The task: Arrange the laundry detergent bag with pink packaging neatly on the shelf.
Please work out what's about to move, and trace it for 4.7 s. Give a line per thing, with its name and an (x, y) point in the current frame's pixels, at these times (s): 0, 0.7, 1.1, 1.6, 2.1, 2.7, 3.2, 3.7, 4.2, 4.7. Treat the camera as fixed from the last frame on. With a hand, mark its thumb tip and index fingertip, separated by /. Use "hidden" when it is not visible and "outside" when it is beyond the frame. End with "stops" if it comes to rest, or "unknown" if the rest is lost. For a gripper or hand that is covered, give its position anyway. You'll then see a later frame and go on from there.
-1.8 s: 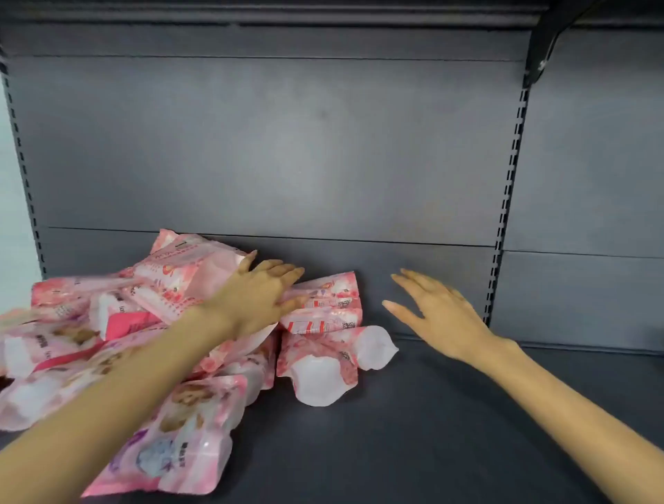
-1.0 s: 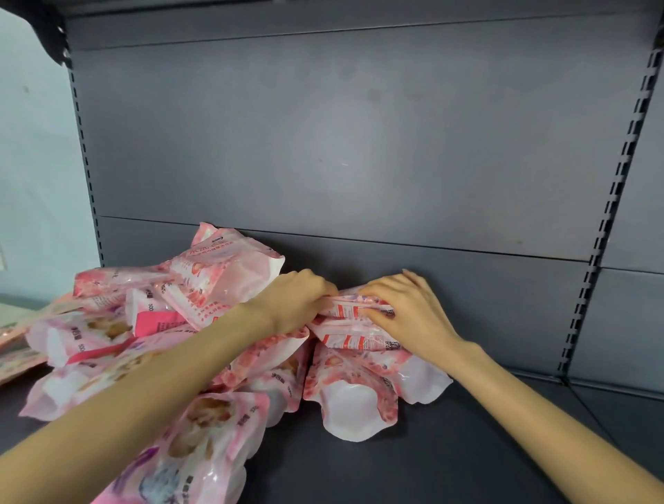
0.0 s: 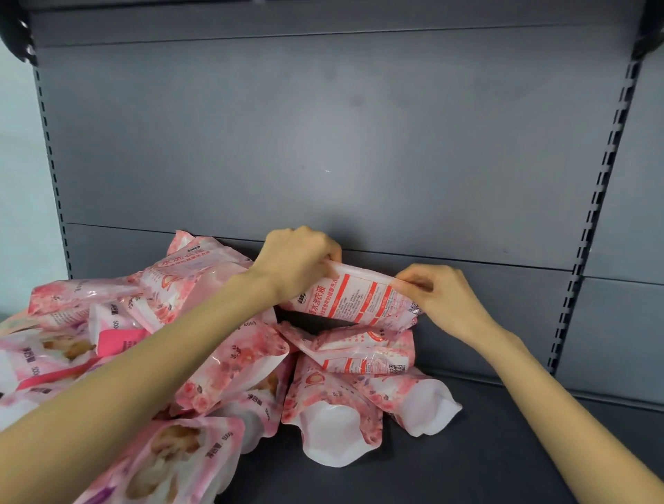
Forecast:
pink laundry detergent pouch: (351, 297) (380, 276) (413, 295) (430, 294) (448, 304) (480, 345) (483, 331) (482, 329) (488, 327) (483, 328)
left hand: (338, 259)/(341, 258) (380, 242)/(388, 178) (352, 259)/(352, 259) (388, 276)/(383, 271) (431, 267)/(428, 267) (467, 289)/(493, 269) (467, 264)/(452, 267) (443, 258)/(445, 258) (446, 255)/(450, 257) (377, 295)/(376, 277)
right hand: (391, 286)/(388, 287) (402, 261)/(398, 266) (435, 272)/(435, 275) (456, 272)/(456, 274) (477, 263)/(473, 268) (482, 288)/(463, 281) (524, 242)/(499, 271) (523, 276)/(528, 280) (532, 270)/(533, 272) (515, 256)/(511, 239)

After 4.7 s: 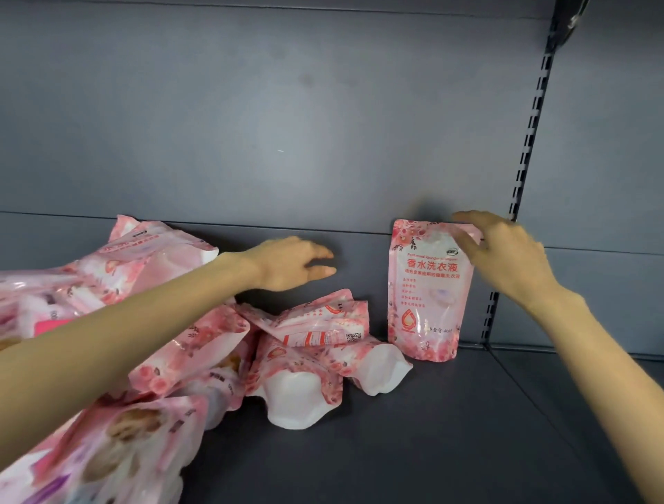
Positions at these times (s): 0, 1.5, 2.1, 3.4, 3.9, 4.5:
pink laundry detergent pouch: (313, 322) (320, 308) (324, 305) (357, 274) (364, 268) (378, 277)
left hand: (335, 269)/(334, 253) (311, 282)/(298, 280) (306, 281)/(304, 275) (355, 237)/(348, 239) (361, 223)/(360, 221) (394, 214)/(419, 191)
right hand: (455, 226)/(452, 212) (321, 319)/(330, 293) (346, 299)/(356, 304) (382, 251)/(384, 251) (397, 230)/(396, 223) (432, 229)/(416, 223)

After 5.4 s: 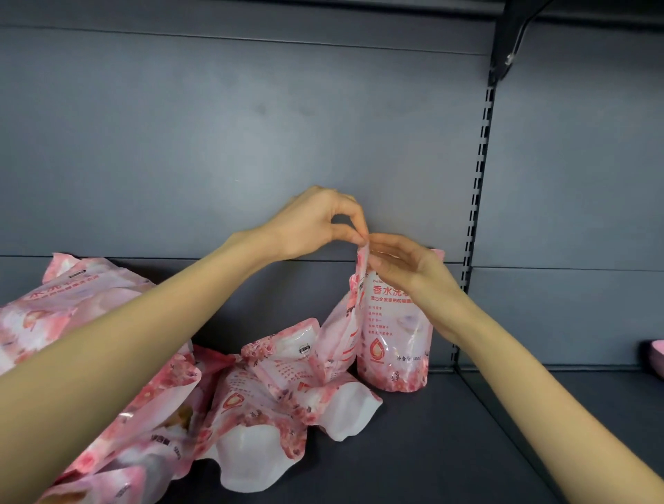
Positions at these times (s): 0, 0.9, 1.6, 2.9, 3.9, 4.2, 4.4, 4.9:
pink laundry detergent pouch: (343, 322) (321, 308) (316, 307) (422, 327) (453, 337) stops
left hand: (372, 241)/(374, 239) (315, 236)/(316, 236) (288, 265)/(293, 266) (383, 279)/(383, 280) (374, 336)/(369, 317) (319, 377)/(311, 326) (251, 414)/(262, 349) (227, 439)/(230, 424)
right hand: (369, 259)/(365, 237) (362, 250)/(365, 252) (352, 273)/(354, 268) (460, 281)/(459, 281) (448, 350)/(459, 296) (393, 388)/(399, 331) (350, 400)/(359, 343) (246, 441)/(257, 417)

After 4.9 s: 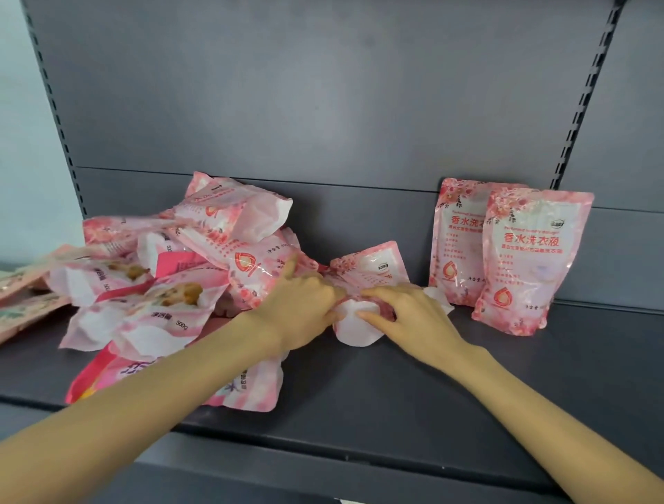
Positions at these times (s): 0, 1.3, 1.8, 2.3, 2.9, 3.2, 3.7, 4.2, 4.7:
pink laundry detergent pouch: (355, 310) (411, 339) (394, 330) (390, 322) (421, 321) (425, 316) (423, 306) (410, 280) (415, 278)
left hand: (344, 307)/(341, 301) (368, 334)/(394, 309) (374, 319)/(374, 324) (351, 326)/(372, 308) (373, 293)/(374, 284) (376, 288)/(377, 253) (378, 259)/(373, 256) (413, 202)/(406, 201) (401, 203)/(401, 203)
right hand: (358, 309)/(360, 299) (462, 331)/(447, 326) (389, 339)/(383, 318) (412, 327)/(398, 306) (446, 308)/(453, 308) (462, 298)/(468, 297) (467, 295)/(475, 296) (450, 293)/(454, 287) (451, 241)/(450, 244)

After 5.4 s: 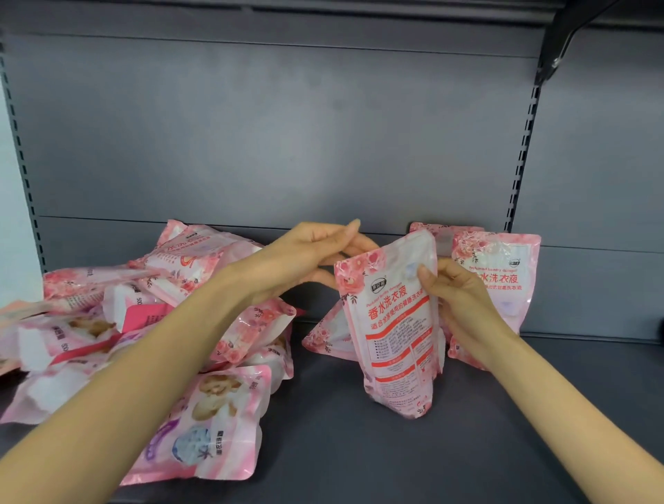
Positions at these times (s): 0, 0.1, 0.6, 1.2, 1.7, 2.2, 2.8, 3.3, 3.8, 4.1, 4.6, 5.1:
pink laundry detergent pouch: (394, 322) (393, 322) (393, 329) (396, 337) (393, 328) (396, 326) (417, 325) (495, 325) (510, 320) (511, 319) (517, 313) (517, 313)
left hand: (364, 230)/(384, 253) (364, 240)/(387, 243) (395, 266)/(407, 254) (402, 248)/(397, 249) (389, 245)/(387, 241) (367, 278)/(366, 274) (388, 290)/(388, 278) (469, 282)/(460, 273) (479, 277)/(472, 268) (461, 288)/(465, 279) (372, 326)/(368, 300) (339, 342)/(337, 306)
right hand: (418, 272)/(408, 268) (417, 273)/(399, 267) (402, 274)/(390, 275) (445, 228)/(414, 248) (439, 264)/(438, 259) (442, 259)/(447, 258) (467, 285)/(482, 282) (553, 283)/(565, 284) (569, 282)/(577, 282) (553, 307)/(551, 306) (493, 384)/(497, 329) (353, 369)/(351, 333)

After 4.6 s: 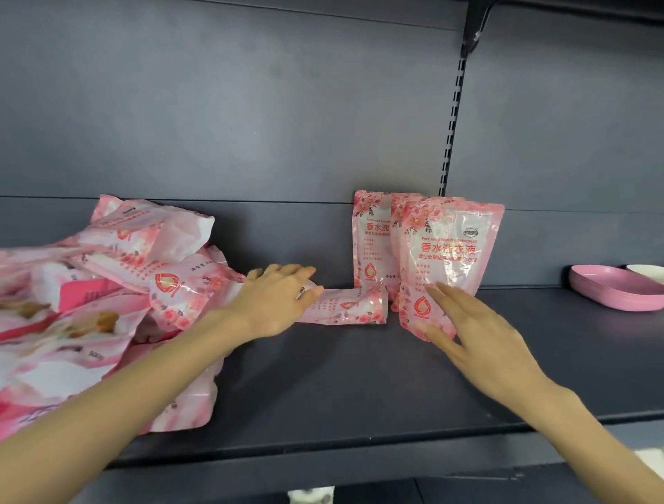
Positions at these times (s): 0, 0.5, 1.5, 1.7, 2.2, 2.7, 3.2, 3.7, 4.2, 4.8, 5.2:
pink laundry detergent pouch: (330, 304) (330, 304) (337, 302) (335, 297) (329, 282) (319, 277) (321, 259) (322, 256) (320, 254) (314, 251) (313, 250)
left hand: (319, 285)/(316, 263) (287, 300)/(286, 270) (264, 269)/(263, 245) (265, 272)/(262, 245) (272, 274)/(275, 237) (276, 265)/(267, 262) (285, 225)/(282, 224) (295, 212)/(284, 199) (295, 236)/(292, 229) (290, 238)/(283, 242) (267, 257)/(256, 234)
right hand: (419, 322)/(425, 277) (304, 325)/(302, 295) (305, 306)/(299, 306) (306, 290)/(304, 292) (309, 266)/(306, 267) (312, 247)/(309, 247) (332, 233)/(329, 230) (331, 271)/(338, 255) (325, 275)/(332, 255) (321, 273)/(328, 261) (324, 281)/(341, 251)

